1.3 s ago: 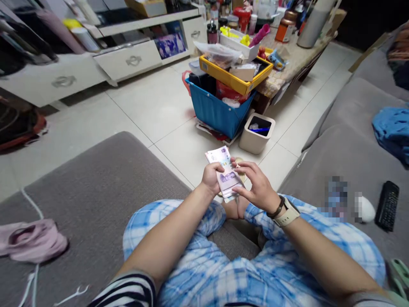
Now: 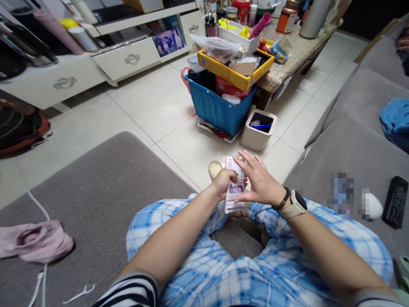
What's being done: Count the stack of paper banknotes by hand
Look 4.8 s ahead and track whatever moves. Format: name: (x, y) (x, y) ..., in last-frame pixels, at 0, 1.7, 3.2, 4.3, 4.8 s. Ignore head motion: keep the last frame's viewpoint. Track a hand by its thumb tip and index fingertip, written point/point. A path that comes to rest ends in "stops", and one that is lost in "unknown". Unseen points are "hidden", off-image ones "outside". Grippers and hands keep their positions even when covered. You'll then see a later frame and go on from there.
stack of purple paper banknotes: (234, 184) (232, 183) (244, 173) (235, 180) (235, 181)
right hand: (232, 205)/(232, 160) (233, 203)/(225, 169) (243, 168)/(241, 163) (237, 204)/(232, 196) unknown

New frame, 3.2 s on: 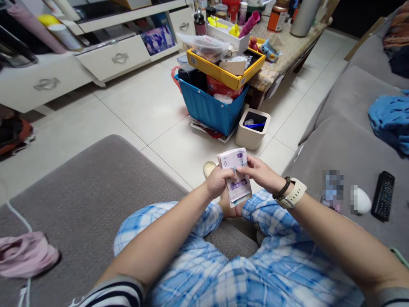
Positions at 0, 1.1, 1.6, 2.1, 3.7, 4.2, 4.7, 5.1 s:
stack of purple paper banknotes: (236, 176) (227, 183) (227, 183) (227, 184) (230, 185) (233, 192) (236, 193) (237, 193)
left hand: (237, 177)/(246, 158) (223, 168)/(225, 152) (225, 170)/(226, 153) (225, 170)/(225, 153) (225, 170)/(225, 154) (231, 175)/(232, 157) (235, 179)/(239, 163) (234, 178)/(240, 161)
right hand: (234, 171)/(232, 165) (230, 207)/(225, 199) unknown

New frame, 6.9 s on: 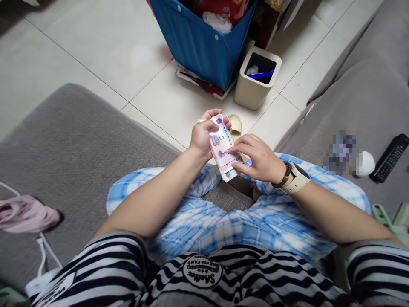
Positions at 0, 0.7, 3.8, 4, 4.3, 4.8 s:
stack of purple paper banknotes: (224, 148) (210, 158) (240, 186) (228, 186) (217, 170) (202, 155)
left hand: (219, 128)/(218, 109) (195, 136)/(197, 109) (145, 291)/(152, 258) (123, 287)/(113, 268) (80, 260)/(61, 243) (184, 155)/(183, 150)
right hand: (231, 164)/(227, 155) (220, 158)/(215, 156) (237, 187)/(238, 181) (225, 187)/(226, 183) (212, 167)/(213, 163) (196, 153)/(199, 145)

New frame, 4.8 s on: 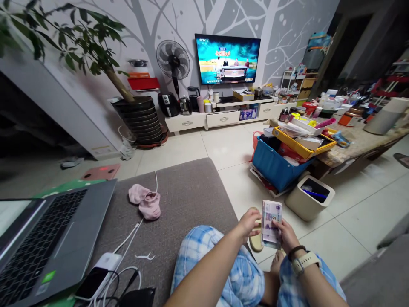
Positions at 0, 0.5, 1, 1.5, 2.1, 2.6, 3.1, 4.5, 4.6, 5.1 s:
stack of purple paper banknotes: (272, 223) (265, 223) (267, 224) (264, 223) (259, 229) (263, 230) (263, 222) stops
left hand: (266, 214)/(262, 213) (264, 211)/(263, 214) (263, 212)/(268, 217) (259, 211)/(265, 216) (256, 219)/(258, 224) (264, 226)/(264, 226) (261, 214)/(265, 217) (257, 214)/(261, 215) (257, 214)/(261, 215) (263, 215)/(263, 215)
right hand: (271, 218)/(270, 216) (269, 216)/(264, 216) (276, 218)/(267, 216) (272, 218)/(265, 222) (269, 223)/(271, 235) (268, 224)/(275, 235) (269, 214)/(276, 224) (273, 216)/(273, 224) (273, 216)/(273, 224) (272, 215)/(276, 222)

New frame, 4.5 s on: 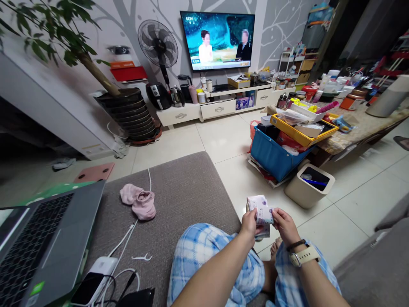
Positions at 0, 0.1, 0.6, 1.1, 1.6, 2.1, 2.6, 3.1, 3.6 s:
stack of purple paper banknotes: (260, 214) (260, 214) (262, 214) (263, 215) (263, 215) (261, 213) (262, 213) (257, 209) (255, 202)
left hand: (255, 209)/(259, 209) (255, 209)/(259, 209) (261, 210)/(261, 209) (258, 206)/(262, 208) (256, 205)/(261, 207) (262, 211)/(262, 209) (257, 206)/(261, 207) (252, 204)/(257, 202) (251, 202)/(252, 201)
right hand: (272, 210)/(272, 218) (272, 210)/(272, 218) (271, 210)/(276, 216) (272, 209)/(274, 216) (272, 210)/(273, 216) (273, 208)/(276, 213) (272, 210)/(274, 216) (275, 208)/(273, 208) (269, 221)/(265, 211)

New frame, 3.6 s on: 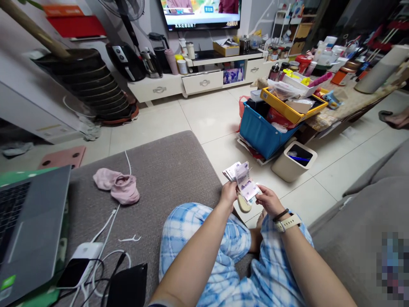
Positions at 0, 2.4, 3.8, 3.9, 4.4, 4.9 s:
stack of purple paper banknotes: (242, 181) (250, 194) (249, 191) (249, 191) (248, 190) (251, 192)
left hand: (238, 181)/(239, 180) (250, 190)/(247, 187) (247, 186)/(249, 188) (246, 184)/(249, 187) (243, 182)/(248, 186) (245, 183)/(251, 184)
right hand: (255, 197)/(252, 188) (255, 191)/(251, 189) (258, 187)/(256, 183) (259, 188)/(256, 188) (259, 192)/(257, 193) (252, 192)/(256, 184)

